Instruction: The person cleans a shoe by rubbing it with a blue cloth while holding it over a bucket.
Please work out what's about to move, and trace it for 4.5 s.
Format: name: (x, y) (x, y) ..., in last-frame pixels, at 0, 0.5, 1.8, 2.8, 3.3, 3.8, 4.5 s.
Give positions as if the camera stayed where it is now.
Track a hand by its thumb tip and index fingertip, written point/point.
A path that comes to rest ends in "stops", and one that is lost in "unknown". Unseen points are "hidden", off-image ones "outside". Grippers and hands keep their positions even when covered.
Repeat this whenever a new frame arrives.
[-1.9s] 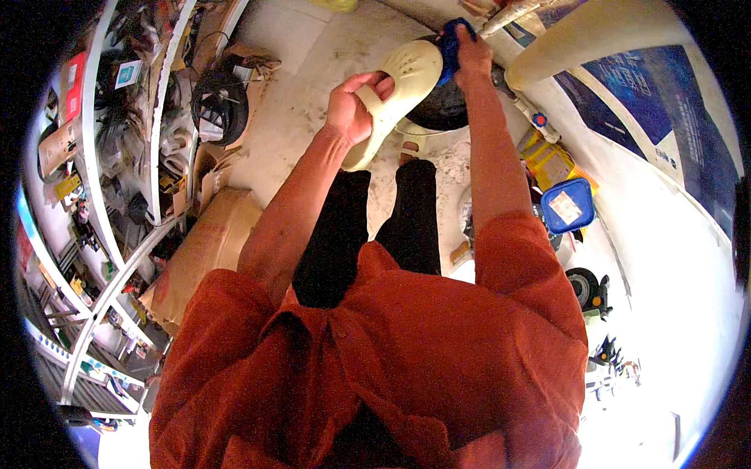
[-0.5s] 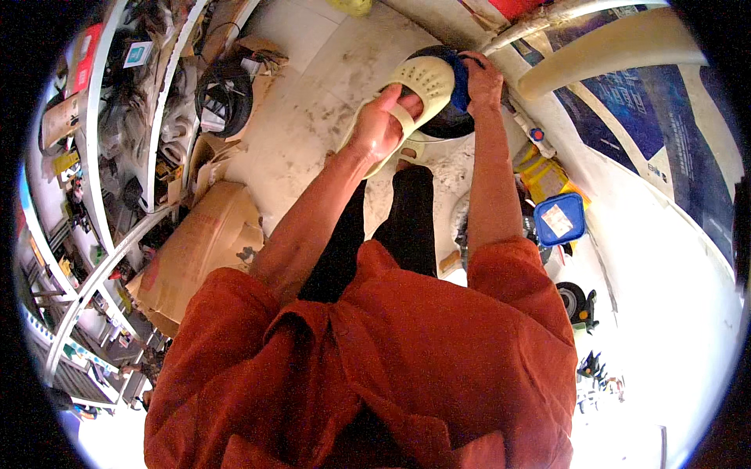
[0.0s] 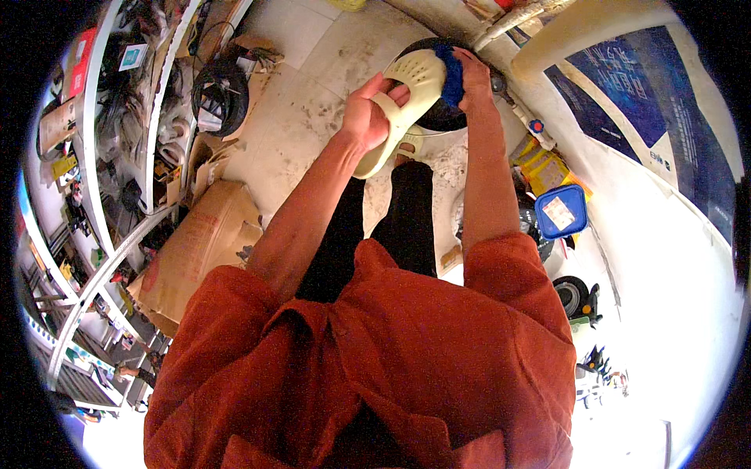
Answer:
pale yellow clog shoe: (402, 108) (391, 101) (376, 86) (393, 104) (365, 88) (379, 102) (395, 80)
blue cloth: (452, 75) (446, 77) (432, 64) (444, 83) (415, 78) (456, 56) (430, 69)
left hand: (381, 74)/(404, 77) (423, 95)/(431, 86) (409, 113)/(411, 84) (402, 84)/(416, 75) (398, 111)/(406, 92) (359, 70)/(384, 65) (386, 31)/(417, 28)
right hand: (450, 53)/(447, 47) (446, 46)/(455, 42) (428, 39)/(438, 34) (433, 56)/(439, 52) (415, 46)/(423, 41) (474, 35)/(464, 34) (443, 56)/(456, 42)

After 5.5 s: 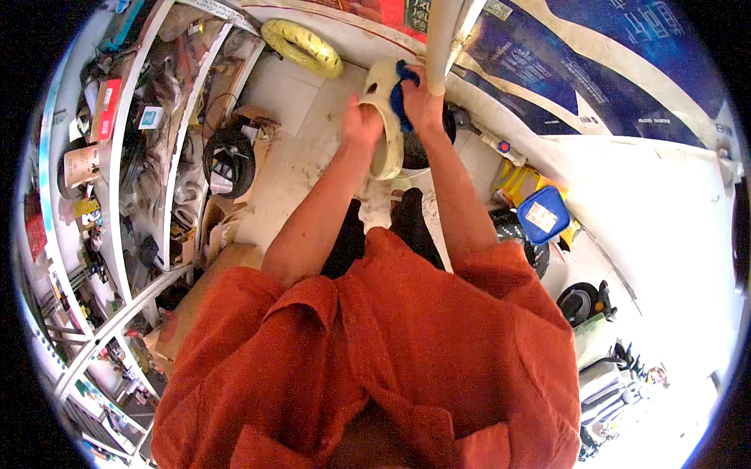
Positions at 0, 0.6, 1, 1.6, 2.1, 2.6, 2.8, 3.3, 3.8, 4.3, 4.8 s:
pale yellow clog shoe: (385, 115) (374, 98) (393, 112) (383, 121) (376, 133) (347, 132) (355, 129) (336, 132) (346, 96) (348, 105) (391, 140)
blue cloth: (401, 96) (387, 88) (414, 62) (414, 84) (427, 95) (413, 119) (421, 122) (369, 102) (375, 98) (416, 121) (359, 120)
left hand: (356, 89)/(371, 81) (354, 87)/(367, 78) (356, 98)/(383, 87) (355, 100)/(378, 96) (382, 122)/(391, 109) (357, 104)/(379, 115) (332, 99)/(382, 106) (356, 90)/(389, 88) (323, 85)/(363, 77) (330, 84)/(366, 81) (394, 142)/(398, 134)
right hand: (407, 81)/(410, 69) (402, 84)/(405, 64) (426, 57)/(429, 46) (411, 69)/(411, 59) (421, 78)/(424, 70) (408, 95)/(407, 86) (418, 103)/(418, 91) (367, 96)/(366, 82) (367, 110)/(357, 98) (414, 111)/(408, 97) (354, 110)/(338, 103)

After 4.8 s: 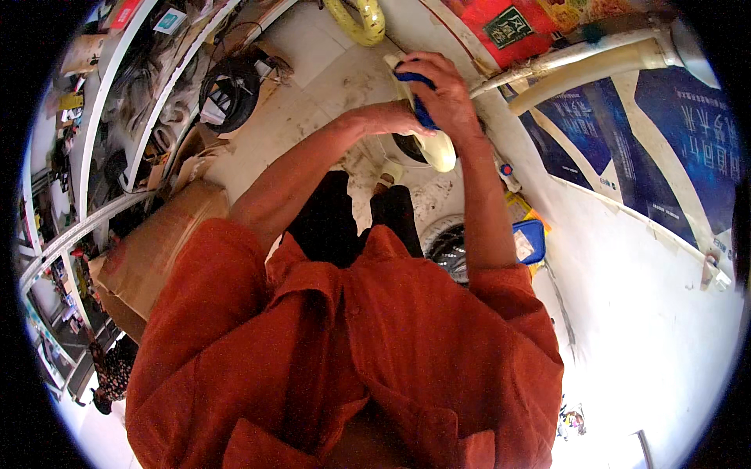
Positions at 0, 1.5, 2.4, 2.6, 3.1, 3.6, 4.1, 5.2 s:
pale yellow clog shoe: (427, 127) (397, 140) (384, 137) (401, 133) (413, 130) (415, 139) (408, 138) (376, 152)
blue cloth: (419, 97) (455, 146) (425, 141) (420, 130) (433, 126) (433, 115) (431, 125) (412, 125)
left hand: (432, 131)/(434, 123) (405, 158)/(396, 151) (393, 145)/(385, 144) (404, 148)/(398, 146) (420, 131)/(412, 129) (420, 153)/(412, 147) (419, 145)/(409, 145) (412, 143)/(413, 130)
right hand: (417, 86)/(406, 72) (460, 135)/(454, 135) (428, 134)/(429, 131) (422, 136)/(427, 121) (431, 118)/(432, 110) (431, 106)/(430, 101) (438, 115)/(435, 110) (414, 122)/(414, 116)

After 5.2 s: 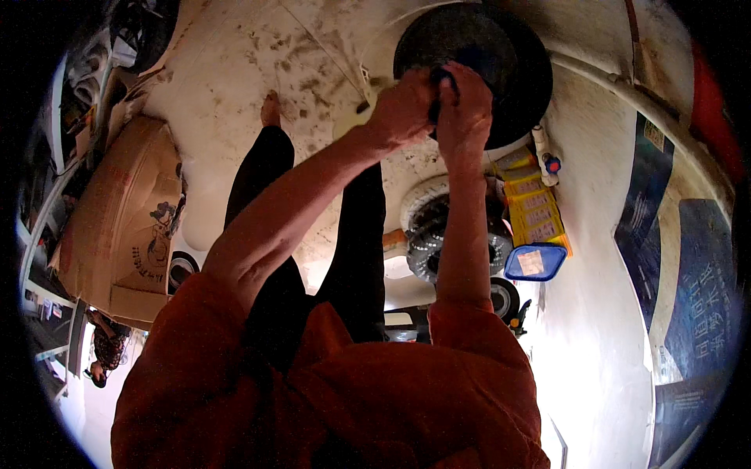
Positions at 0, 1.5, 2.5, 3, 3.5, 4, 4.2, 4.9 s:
pale yellow clog shoe: (358, 117) (409, 113) (398, 109) (420, 117) (422, 125) (418, 126) (415, 142) (418, 107)
blue cloth: (441, 89) (468, 110) (474, 110) (477, 111) (478, 89) (480, 80) (489, 68) (502, 122)
left hand: (431, 112)/(439, 87) (426, 46)/(441, 59) (423, 49)/(438, 58) (445, 56)/(459, 69) (445, 69)/(459, 82) (445, 70)/(458, 80) (443, 77)/(455, 88) (429, 58)/(448, 66)
right hand: (448, 84)/(451, 71) (486, 126)/(491, 95) (456, 81)/(466, 72) (483, 118)/(498, 103) (478, 91)/(493, 83) (478, 81)/(497, 72) (480, 63)/(494, 61) (506, 127)/(513, 106)

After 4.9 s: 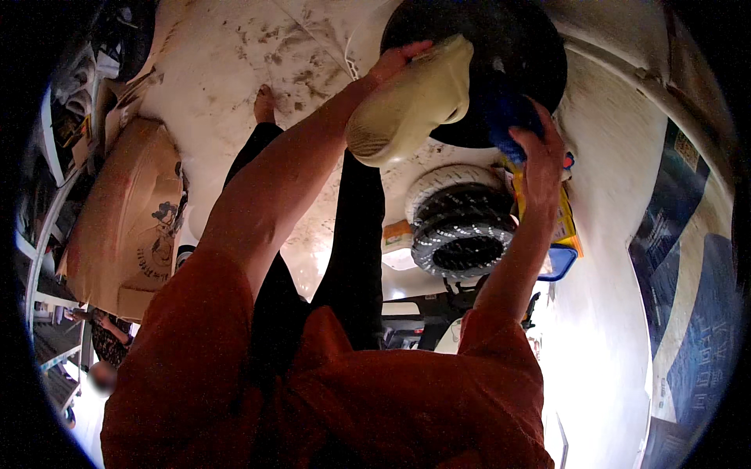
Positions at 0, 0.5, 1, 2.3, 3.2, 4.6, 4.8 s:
pale yellow clog shoe: (413, 101) (426, 140) (413, 131) (406, 112) (342, 106) stops
blue cloth: (509, 120) (473, 92) hidden (465, 91) (450, 82) hidden (458, 110)
left hand: (424, 45)/(447, 54) (456, 67)/(469, 77) (438, 58)/(449, 76) (414, 144)/(414, 111) (336, 130)/(337, 106) (332, 132)/(327, 105) (343, 135)/(334, 103)
right hand: (514, 126)/(521, 100) (479, 75)/(491, 63) (488, 58)/(499, 55) (478, 89)/(484, 75) (468, 70)/(476, 63) (464, 74)/(466, 67) (473, 87)/(470, 74)

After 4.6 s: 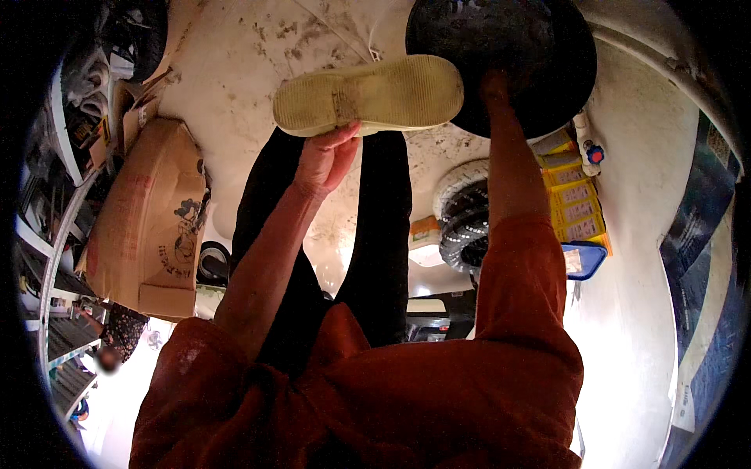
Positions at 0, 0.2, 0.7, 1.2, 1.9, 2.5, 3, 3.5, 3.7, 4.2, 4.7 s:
pale yellow clog shoe: (368, 95) (367, 97) (421, 88) (399, 79) (431, 78) (438, 112) (437, 99) (428, 87) (421, 82) (385, 92) (384, 82)
blue cloth: hidden (484, 102) (475, 78) (477, 78) (479, 78) (484, 113) hidden hidden hidden (448, 64) (429, 60)
left hand: (356, 124)/(349, 96) (367, 126)/(357, 93) (439, 123)/(429, 83) (409, 108)/(403, 83) (439, 109)/(432, 80) (412, 135)/(445, 116) (462, 155)/(459, 128) (474, 109)/(469, 104) (470, 109)/(462, 102) (465, 101)/(460, 99) (448, 104)/(444, 100)
right hand: (487, 65)/(488, 58) (498, 77)/(494, 64) (483, 66)/(488, 54) (478, 66)/(484, 61) (485, 66)/(493, 54) (491, 101)/(493, 86) (478, 98)/(483, 89) (496, 62)/(504, 47) (502, 63)/(514, 54) (465, 94)/(458, 73) (445, 73)/(441, 58)

